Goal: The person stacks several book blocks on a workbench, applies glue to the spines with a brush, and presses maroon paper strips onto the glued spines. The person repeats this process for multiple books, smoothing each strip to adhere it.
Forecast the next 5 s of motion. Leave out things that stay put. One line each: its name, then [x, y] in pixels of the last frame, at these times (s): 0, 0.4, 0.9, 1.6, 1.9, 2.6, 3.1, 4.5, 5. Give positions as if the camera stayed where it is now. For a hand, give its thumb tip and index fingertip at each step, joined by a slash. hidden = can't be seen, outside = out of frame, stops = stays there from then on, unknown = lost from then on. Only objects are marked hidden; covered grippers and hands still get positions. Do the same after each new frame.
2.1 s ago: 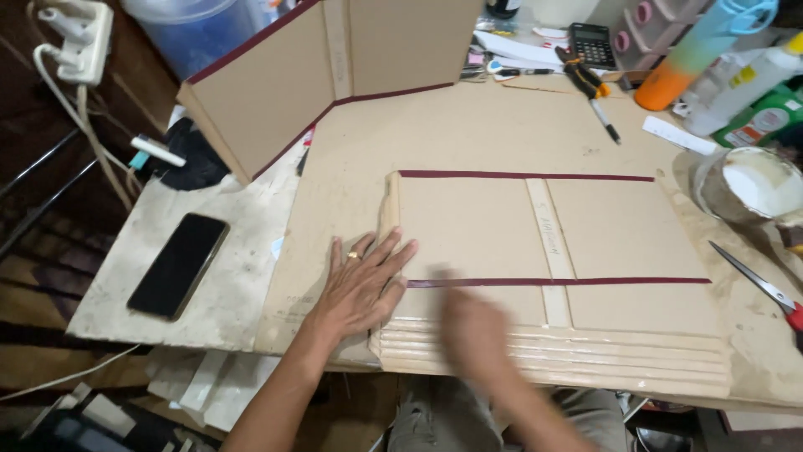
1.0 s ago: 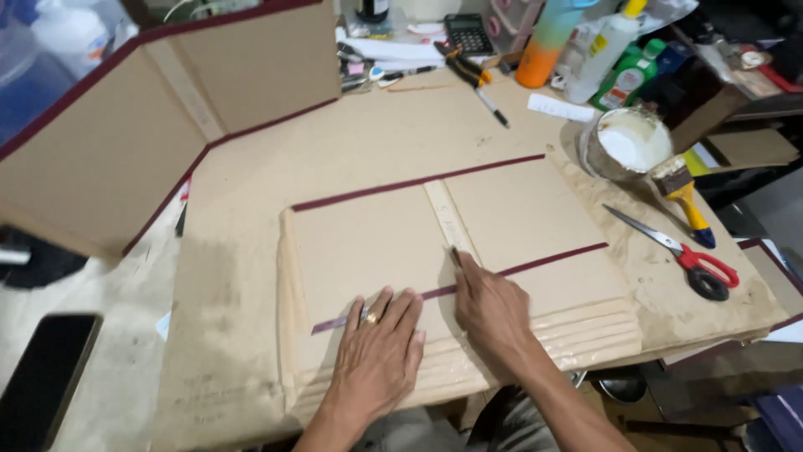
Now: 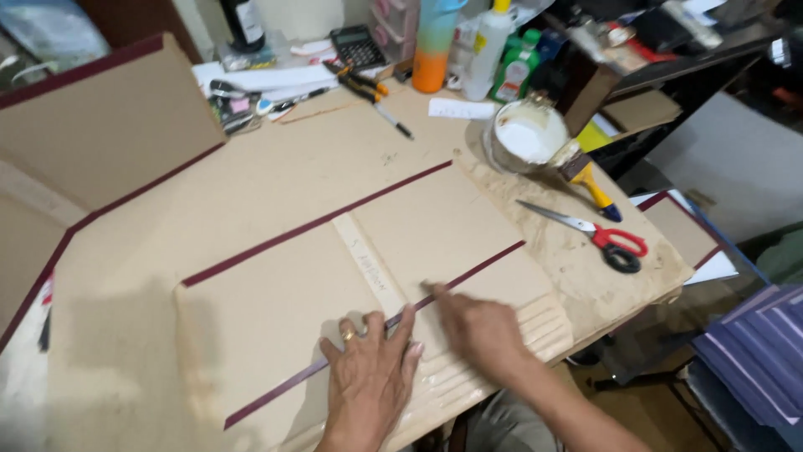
maroon-edged cardboard book cover: [366, 264] [373, 262] [223, 192] [32, 178] stops
maroon-edged cardboard book cover: [295, 412] [295, 412] [295, 412] [386, 310] [381, 297] [392, 312] [364, 289] [363, 280] [363, 280]
small brown comb-like smoothing tool: [429, 289] [521, 262] [532, 283] [425, 230] [419, 212] [548, 227] [601, 272] [490, 253] [455, 280]
left hand: [418, 347]/[407, 307] [329, 300]/[310, 234] [92, 208]/[128, 183] [279, 329]/[260, 240] [271, 312]/[260, 271] [261, 379]/[266, 354] [451, 314]/[430, 271] [441, 280]/[428, 260] [407, 317]/[397, 272]
right hand: [446, 304]/[442, 279] [521, 268]/[522, 249] [518, 289]/[516, 273] [437, 292]/[406, 209] [432, 254]/[418, 210] [524, 238]/[526, 218] [575, 256]/[565, 253] [498, 280]/[485, 259] [471, 292]/[453, 270]

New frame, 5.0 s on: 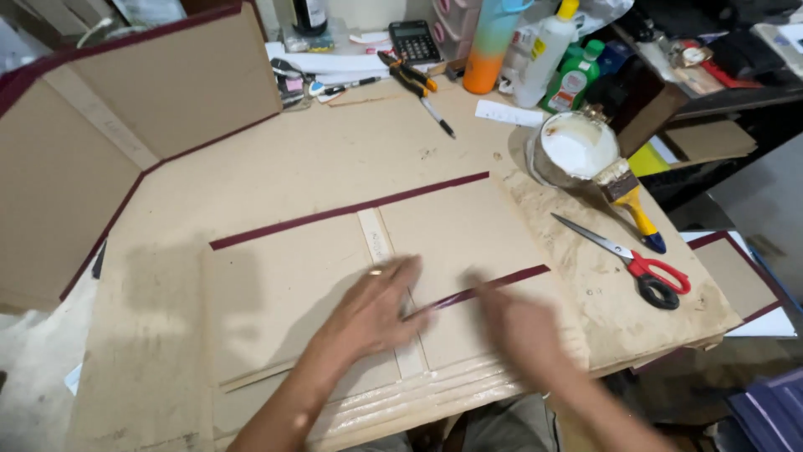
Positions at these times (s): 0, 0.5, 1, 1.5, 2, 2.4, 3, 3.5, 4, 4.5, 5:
small brown comb-like smoothing tool: [474, 279] [430, 294] [394, 325] [386, 289] [282, 365] [285, 371] [241, 374] [385, 310] [396, 288] [398, 270] [432, 293]
left hand: [420, 306]/[418, 261] [398, 311]/[400, 277] [345, 345]/[332, 294] [325, 321]/[332, 290] [256, 378]/[255, 326] [237, 391]/[238, 332] [219, 393]/[237, 341] [236, 381]/[239, 336] [383, 374]/[385, 327] [400, 368]/[398, 320] [419, 357]/[416, 308]
right hand: [489, 294]/[474, 269] [443, 321]/[429, 291] [410, 338]/[409, 320] [378, 320]/[384, 307] [315, 376]/[288, 349] [313, 389]/[287, 353] [267, 403]/[254, 364] [384, 335]/[381, 306] [401, 309]/[404, 286] [402, 286]/[405, 272] [452, 307]/[438, 288]

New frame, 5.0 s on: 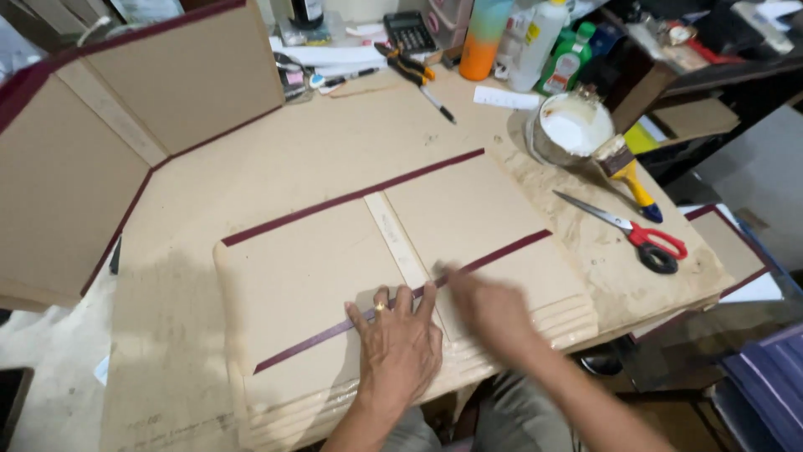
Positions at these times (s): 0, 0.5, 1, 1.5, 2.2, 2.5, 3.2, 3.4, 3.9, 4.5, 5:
maroon-edged cardboard book cover: [395, 239] [395, 239] [395, 239] [396, 244] [144, 112] [136, 118] stops
maroon-edged cardboard book cover: [521, 276] [521, 276] [521, 276] [521, 276] [521, 276] [415, 287] [433, 343] [397, 273] [392, 256] stops
small brown comb-like smoothing tool: [442, 271] [579, 212] [413, 295] [427, 282] [471, 252] [455, 217] [597, 341] [545, 183] [533, 300] [506, 290] [527, 266]
left hand: [435, 331]/[428, 285] [433, 326]/[427, 283] [401, 326]/[407, 305] [342, 264]/[309, 197] [44, 135]/[40, 108] [316, 311]/[309, 222] outside/[311, 410] [280, 297]/[240, 278] [462, 305]/[451, 264] [464, 286]/[467, 263] [459, 276]/[457, 256]
right hand: [462, 283]/[447, 267] [572, 227]/[570, 223] [425, 307]/[418, 284] [432, 296]/[429, 279] [457, 277]/[456, 240] [462, 271]/[444, 200] [593, 347]/[563, 308] [518, 207]/[526, 154] [545, 317]/[536, 306] [523, 311]/[517, 296] [531, 297]/[529, 285]

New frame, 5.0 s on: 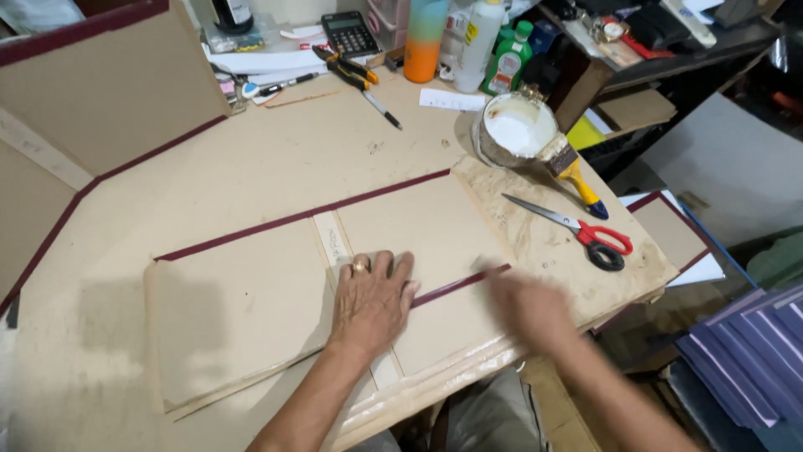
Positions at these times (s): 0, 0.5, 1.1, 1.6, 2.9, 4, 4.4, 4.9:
small brown comb-like smoothing tool: [484, 267] [466, 246] [403, 281] [355, 332] [319, 316] [374, 317] [371, 293] [364, 258]
left hand: [412, 287]/[411, 264] [394, 288]/[387, 248] [344, 315]/[350, 286] [285, 383]/[261, 322] [199, 427]/[203, 365] [281, 376]/[274, 345] [369, 367]/[360, 326] [384, 359]/[370, 319]
right hand: [489, 300]/[488, 286] [463, 269]/[462, 268] [408, 303]/[405, 282] [369, 349]/[377, 341] [328, 343]/[318, 313] [380, 331]/[386, 310] [380, 310]/[377, 289] [377, 269]/[376, 260]

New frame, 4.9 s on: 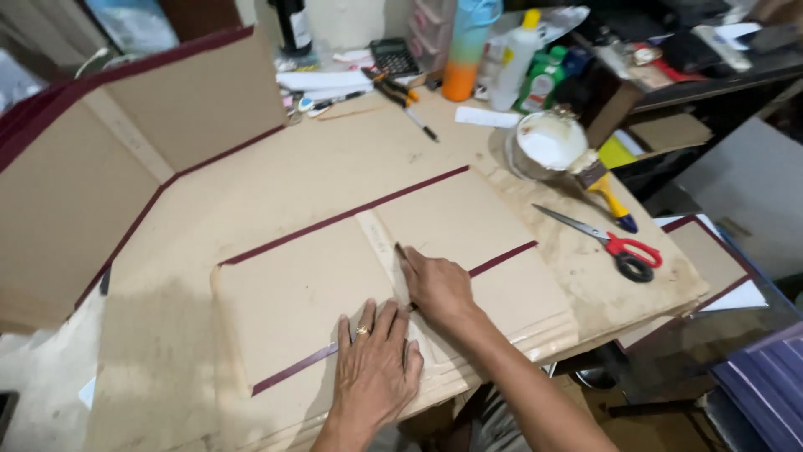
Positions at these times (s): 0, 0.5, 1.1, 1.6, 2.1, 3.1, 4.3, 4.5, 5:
maroon-edged cardboard book cover: [508, 295] [508, 295] [508, 295] [508, 295] [508, 295] [508, 295] [508, 295] [407, 304] [412, 303]
small brown comb-like smoothing tool: [400, 252] [441, 282] [462, 265] [461, 271] [327, 328] [492, 256] [461, 258] [451, 236] [545, 258]
left hand: [416, 345]/[403, 308] [436, 338]/[424, 299] [273, 281]/[236, 242] [262, 284]/[231, 278] [257, 287]/[225, 275] [266, 312]/[222, 243] [183, 299]/[187, 283] [309, 336]/[292, 243] [264, 394]/[255, 376]
right hand: [412, 262]/[411, 255] [459, 294]/[457, 276] [470, 275]/[472, 272] [457, 288]/[451, 272] [358, 362]/[330, 320] [502, 270]/[503, 273] [456, 301]/[449, 250] [458, 287]/[442, 218] [522, 262]/[530, 253]

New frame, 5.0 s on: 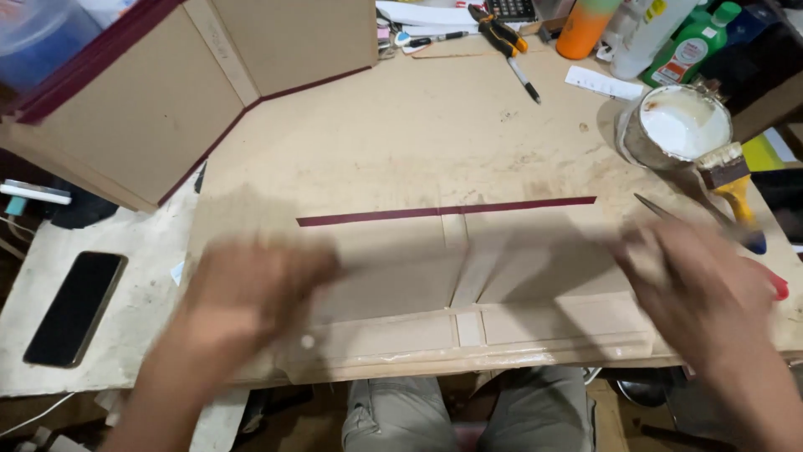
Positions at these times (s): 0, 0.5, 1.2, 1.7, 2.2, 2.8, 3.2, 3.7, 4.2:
maroon-edged cardboard book cover: [474, 270] [468, 247] [450, 236] stops
small brown comb-like smoothing tool: [642, 257] [733, 198] [561, 265] [580, 269] [634, 244] [532, 261] [535, 254] [498, 275] [430, 290]
left hand: [316, 318]/[311, 299] [372, 275]/[362, 174] [514, 283]/[519, 257] [511, 284]/[522, 250] [505, 277]/[515, 248] [483, 268]/[494, 234] [467, 289]/[464, 251] [438, 267]/[456, 232] [387, 309]/[383, 259]
right hand: [613, 256]/[625, 248] [656, 200]/[707, 165] [575, 287]/[564, 265] [586, 294]/[579, 265] [626, 268]/[621, 263] [536, 288]/[539, 290] [533, 284]/[528, 260] [505, 291]/[500, 268] [441, 309]/[427, 280]

